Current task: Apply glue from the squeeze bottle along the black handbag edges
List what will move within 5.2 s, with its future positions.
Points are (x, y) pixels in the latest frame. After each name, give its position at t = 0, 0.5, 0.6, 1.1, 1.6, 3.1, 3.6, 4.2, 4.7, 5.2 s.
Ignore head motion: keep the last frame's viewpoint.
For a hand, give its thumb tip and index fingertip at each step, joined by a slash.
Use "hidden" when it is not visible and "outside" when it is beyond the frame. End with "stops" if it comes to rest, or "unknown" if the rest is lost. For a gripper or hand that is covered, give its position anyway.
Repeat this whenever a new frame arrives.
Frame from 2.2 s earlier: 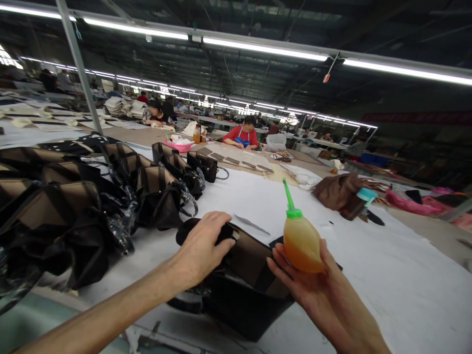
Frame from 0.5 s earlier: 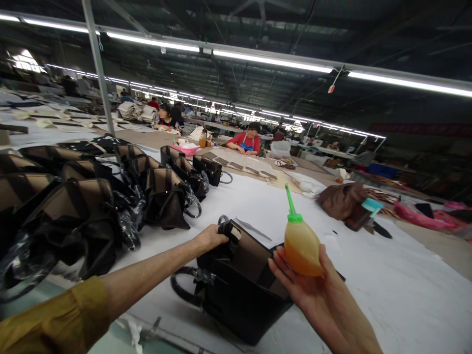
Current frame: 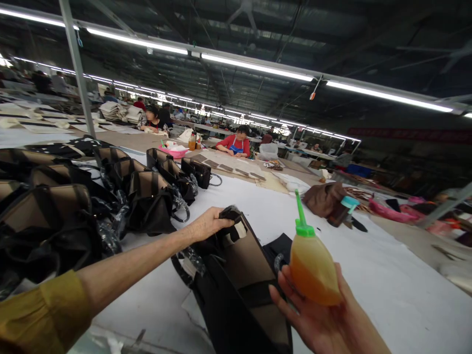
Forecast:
yellow squeeze bottle with green nozzle: (313, 267) (325, 295) (328, 302) (307, 311) (290, 304) (282, 302) (279, 312) (276, 309) stops
black handbag with tan side panels: (232, 293) (178, 311) (175, 319) (162, 334) (160, 338) (155, 343) (157, 343) (158, 340) stops
left hand: (236, 225)/(237, 227) (230, 249)/(232, 246) (228, 259)/(230, 256) (215, 280)/(216, 274) (213, 282)/(214, 276) (210, 283)/(210, 276) (210, 284)/(211, 277) stops
right hand: (321, 261)/(296, 261) (338, 301)/(317, 283) (340, 310)/(323, 288) (312, 310)/(313, 291) (292, 310)/(298, 285) (284, 315)/(289, 286) (281, 324)/(287, 294) (279, 319)/(285, 292) (275, 317)/(281, 291) (275, 319)/(281, 292)

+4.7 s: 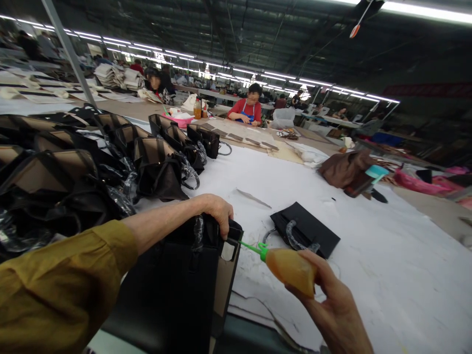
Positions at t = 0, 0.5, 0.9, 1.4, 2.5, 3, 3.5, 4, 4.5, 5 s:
yellow squeeze bottle with green nozzle: (289, 269) (288, 270) (287, 276) (287, 273) (283, 291) (282, 283) (280, 297) (278, 305) (279, 306) (312, 308)
black handbag with tan side panels: (177, 287) (178, 287) (178, 288) (179, 287) (181, 291) (181, 290) (181, 288) (180, 289) (183, 288) (199, 261)
left hand: (224, 243)/(226, 238) (223, 243)/(227, 240) (224, 245)/(227, 241) (223, 245)/(227, 242) (221, 242)/(225, 240) (221, 242)/(225, 239) (222, 241)/(225, 239) (221, 243)/(225, 239) (222, 242)/(226, 241) (231, 224)/(237, 224)
right hand: (291, 278)/(298, 255) (290, 279)/(297, 256) (288, 285)/(294, 261) (290, 281)/(295, 259) (285, 301)/(288, 276) (283, 291)/(289, 269) (280, 307)/(285, 282) (279, 317)/(282, 286) (280, 319)/(284, 286) (319, 312)/(317, 283)

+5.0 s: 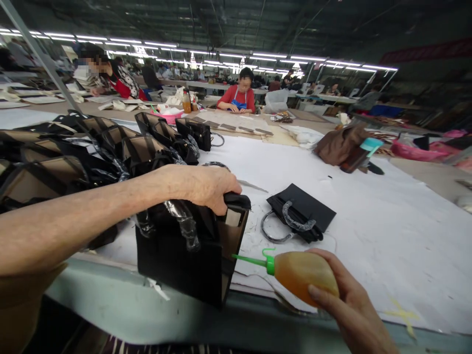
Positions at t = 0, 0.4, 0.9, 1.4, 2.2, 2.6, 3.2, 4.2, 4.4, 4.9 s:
yellow squeeze bottle with green nozzle: (303, 275) (306, 254) (301, 233) (298, 216) (286, 226) (282, 228) (277, 232) (278, 236) stops
black handbag with tan side panels: (190, 246) (210, 223) (213, 217) (212, 218) (214, 220) (214, 221) (214, 225) (213, 230) stops
left hand: (219, 209)/(226, 208) (232, 203)/(237, 195) (238, 195)/(238, 191) (237, 196)/(236, 196) (237, 199)/(235, 199) (236, 201)/(236, 201) (236, 205)/(236, 204) (236, 210)/(234, 209) (235, 212)/(235, 210) (235, 213)/(234, 212)
right hand: (308, 277)/(308, 253) (314, 255)/(309, 239) (310, 235)/(309, 225) (300, 220)/(306, 206) (288, 231)/(288, 216) (281, 234)/(284, 220) (280, 240)/(278, 223) (276, 241)/(277, 227) stops

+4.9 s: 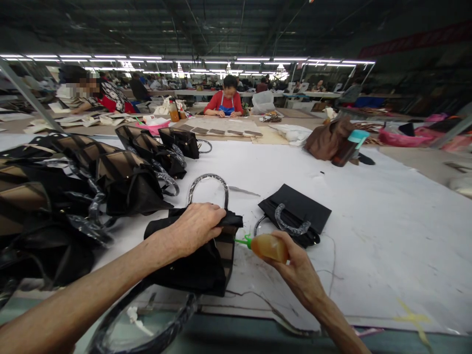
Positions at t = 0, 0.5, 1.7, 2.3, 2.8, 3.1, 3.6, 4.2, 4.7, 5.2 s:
yellow squeeze bottle with green nozzle: (268, 248) (270, 252) (271, 265) (274, 263) (273, 267) (272, 266) (273, 264) (273, 265) (277, 272) (279, 281)
black handbag with tan side panels: (192, 254) (192, 258) (190, 266) (188, 276) (187, 279) (187, 281) (185, 284) (185, 287) stops
left hand: (218, 228)/(218, 226) (219, 231)/(217, 229) (217, 236)/(216, 234) (216, 244)/(216, 242) (216, 246)/(215, 244) (215, 249)/(216, 246) (214, 254)/(215, 251) (215, 256)/(215, 252) stops
right hand: (266, 253)/(269, 237) (267, 258)/(271, 241) (271, 272)/(274, 252) (273, 270)/(276, 250) (272, 273)/(275, 253) (273, 271)/(275, 251) (274, 263)/(275, 252) (273, 265)/(274, 254) (278, 274)/(276, 261) (282, 282)/(277, 264)

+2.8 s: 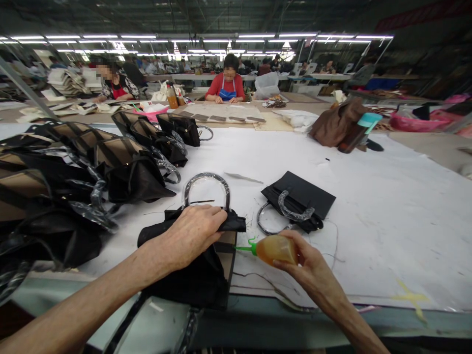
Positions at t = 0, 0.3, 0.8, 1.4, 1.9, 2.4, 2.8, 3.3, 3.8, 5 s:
yellow squeeze bottle with green nozzle: (277, 251) (276, 250) (277, 248) (277, 249) (281, 256) (283, 264) (287, 271) (294, 281) (290, 277) (299, 290)
black handbag with tan side panels: (192, 262) (191, 263) (190, 267) (190, 269) (190, 271) (190, 272) (190, 271) (191, 267) (193, 266) (193, 264)
left hand: (219, 231)/(219, 230) (219, 233)/(220, 231) (218, 239)/(218, 236) (218, 240)/(219, 237) (217, 242)/(219, 239) (218, 243)/(218, 239) (218, 241)/(220, 236) (219, 239)/(222, 231) (222, 239)/(225, 231) (222, 238)/(224, 232)
right hand: (275, 257)/(278, 237) (277, 255)/(279, 236) (278, 247)/(279, 236) (277, 249)/(278, 239) (283, 257)/(280, 245) (287, 266)/(281, 248) (290, 273)/(285, 258) (298, 285)/(291, 265) (290, 280)/(289, 262) (306, 292)/(298, 278)

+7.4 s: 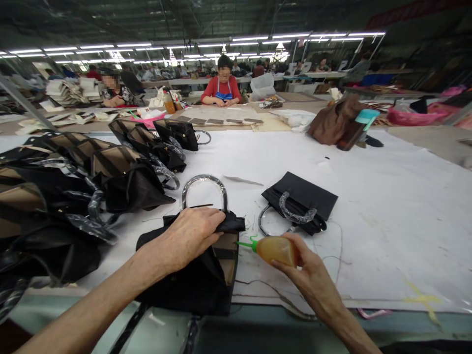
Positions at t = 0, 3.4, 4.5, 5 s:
yellow squeeze bottle with green nozzle: (277, 252) (254, 147) (252, 154) (244, 152)
black handbag with tan side panels: (193, 265) (218, 227) (196, 229) (187, 233)
left hand: (220, 232)/(219, 229) (214, 256)/(224, 251) (171, 231)/(185, 226) (149, 253)/(167, 234)
right hand: (274, 256)/(280, 239) (267, 142)/(243, 149) (263, 147)/(244, 151) (255, 145)/(240, 147)

